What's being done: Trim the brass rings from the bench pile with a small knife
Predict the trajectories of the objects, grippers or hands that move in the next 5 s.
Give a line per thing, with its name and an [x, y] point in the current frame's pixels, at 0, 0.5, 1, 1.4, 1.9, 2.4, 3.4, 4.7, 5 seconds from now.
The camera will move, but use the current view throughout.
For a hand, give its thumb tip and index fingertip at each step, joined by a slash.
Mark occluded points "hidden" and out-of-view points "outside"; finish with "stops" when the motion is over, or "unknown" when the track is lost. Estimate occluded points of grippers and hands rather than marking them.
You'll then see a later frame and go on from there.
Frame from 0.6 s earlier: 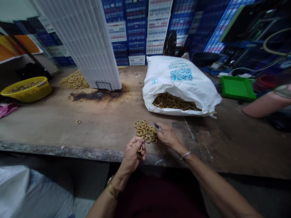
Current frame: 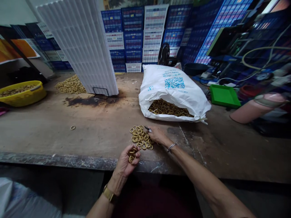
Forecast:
small knife with grey handle: [148, 130] [153, 127] [147, 136] [147, 136] [144, 145] [140, 130] [142, 131] [144, 145] [141, 147]
handful of brass rings: [132, 155] [136, 145] [132, 146] [136, 145] [133, 148] [132, 156] [128, 148] [136, 150] [131, 149]
left hand: [134, 145]/[135, 147] [140, 141]/[139, 140] [140, 142]/[140, 142] [140, 144]/[139, 145] [138, 144]/[138, 147] [133, 145]/[134, 151] [135, 146]/[134, 141] [138, 144]/[136, 146] [138, 145]/[136, 147]
right hand: [149, 133]/[147, 133] [146, 130]/[148, 129] [139, 139]/[140, 140] [140, 139]/[141, 142] [143, 148]/[142, 151] [140, 133]/[137, 132] [135, 137]/[137, 136] [142, 146]/[141, 149] [143, 150]/[141, 151]

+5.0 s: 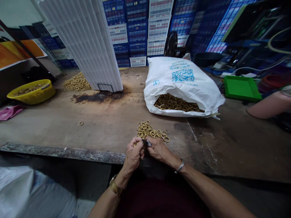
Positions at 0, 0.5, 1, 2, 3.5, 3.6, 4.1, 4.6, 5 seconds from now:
small knife with grey handle: [147, 143] [156, 128] [150, 124] [152, 131] [156, 129] [157, 130] [150, 136] [154, 131] [157, 135]
handful of brass rings: [137, 145] [140, 156] [137, 152] [143, 138] [149, 140] [148, 140] [147, 139] [144, 144] [143, 149]
left hand: [144, 141]/[142, 143] [144, 144]/[142, 148] [141, 141]/[140, 144] [146, 136]/[144, 137] [150, 135]/[147, 137] [150, 135]/[147, 137] [149, 135]/[146, 137] [147, 137]/[146, 137] [146, 141]/[144, 142]
right hand: [149, 145]/[147, 147] [156, 131]/[154, 131] [150, 126]/[149, 128] [145, 133]/[145, 134] [150, 130]/[150, 132] [151, 132]/[150, 134] [153, 137]/[150, 137] [147, 133]/[150, 139] [150, 138]/[151, 139]

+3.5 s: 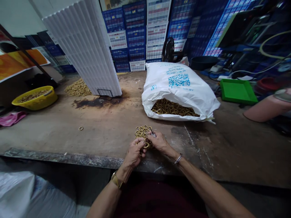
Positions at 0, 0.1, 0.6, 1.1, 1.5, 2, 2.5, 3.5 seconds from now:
small knife with grey handle: [153, 133] [154, 135] [147, 141] [150, 136] [153, 139] [155, 148] [154, 146] [150, 151]
handful of brass rings: [145, 145] [144, 145] [143, 144] [140, 149] [140, 154] stops
left hand: [146, 140]/[144, 141] [146, 140]/[144, 141] [145, 141]/[142, 142] [143, 142]/[142, 142] [142, 146]/[141, 147] [145, 148]/[143, 150] [148, 148]/[146, 150] [147, 149]/[145, 151]
right hand: [147, 135]/[147, 137] [148, 136]/[147, 139] [151, 141]/[147, 141] [144, 138]/[146, 143] [147, 143]/[147, 144] [150, 147]/[148, 148] [148, 146]/[148, 149] [151, 153]/[149, 155]

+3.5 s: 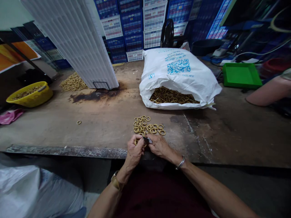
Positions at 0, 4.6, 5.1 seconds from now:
small knife with grey handle: [148, 140] [155, 132] [157, 131]
right hand: [150, 142]/[147, 144] [160, 135]/[156, 132] [160, 134]/[156, 131]

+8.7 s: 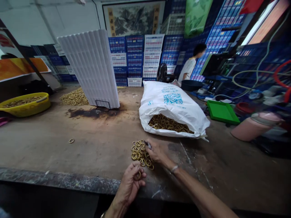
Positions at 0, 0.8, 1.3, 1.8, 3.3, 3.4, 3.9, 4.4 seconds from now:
small knife with grey handle: [148, 145] [147, 156] [147, 160] [142, 169] [144, 142] [144, 142] [147, 155] [146, 156]
handful of brass rings: [137, 175] [139, 164] [138, 168] [136, 170] [134, 176] [134, 176] [135, 164] [137, 169]
left hand: [140, 164]/[139, 165] [142, 163]/[143, 167] [139, 166]/[140, 171] [137, 166]/[139, 169] [137, 164]/[136, 168] [137, 162]/[136, 163] [139, 162]/[139, 164] [139, 164]/[139, 169]
right hand: [146, 147]/[145, 148] [140, 157]/[141, 160] [140, 163]/[141, 165] [144, 173]/[143, 175] [143, 146]/[142, 144] [144, 146]/[143, 145] [140, 159]/[140, 157] [139, 158]/[140, 163]

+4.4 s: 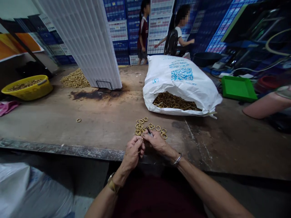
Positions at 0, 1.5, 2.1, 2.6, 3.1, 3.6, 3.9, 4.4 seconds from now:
small knife with grey handle: [150, 132] [154, 120] [147, 116] [149, 133] [149, 135] [151, 137] [146, 143] [149, 125]
handful of brass rings: [141, 142] [137, 150] [136, 150] [141, 135] [141, 145] [142, 145] [141, 142] [136, 155]
left hand: [143, 138]/[143, 142] [139, 139]/[139, 144] [138, 139]/[138, 141] [141, 134]/[142, 136] [143, 140]/[144, 143] [143, 141]/[143, 145] [141, 140]/[142, 144] [139, 141]/[139, 147]
right hand: [143, 134]/[143, 138] [153, 122]/[151, 123] [147, 119]/[147, 118] [145, 135]/[145, 135] [144, 136]/[145, 139] [147, 139]/[147, 141] [148, 146]/[146, 148] [150, 128]/[147, 127]

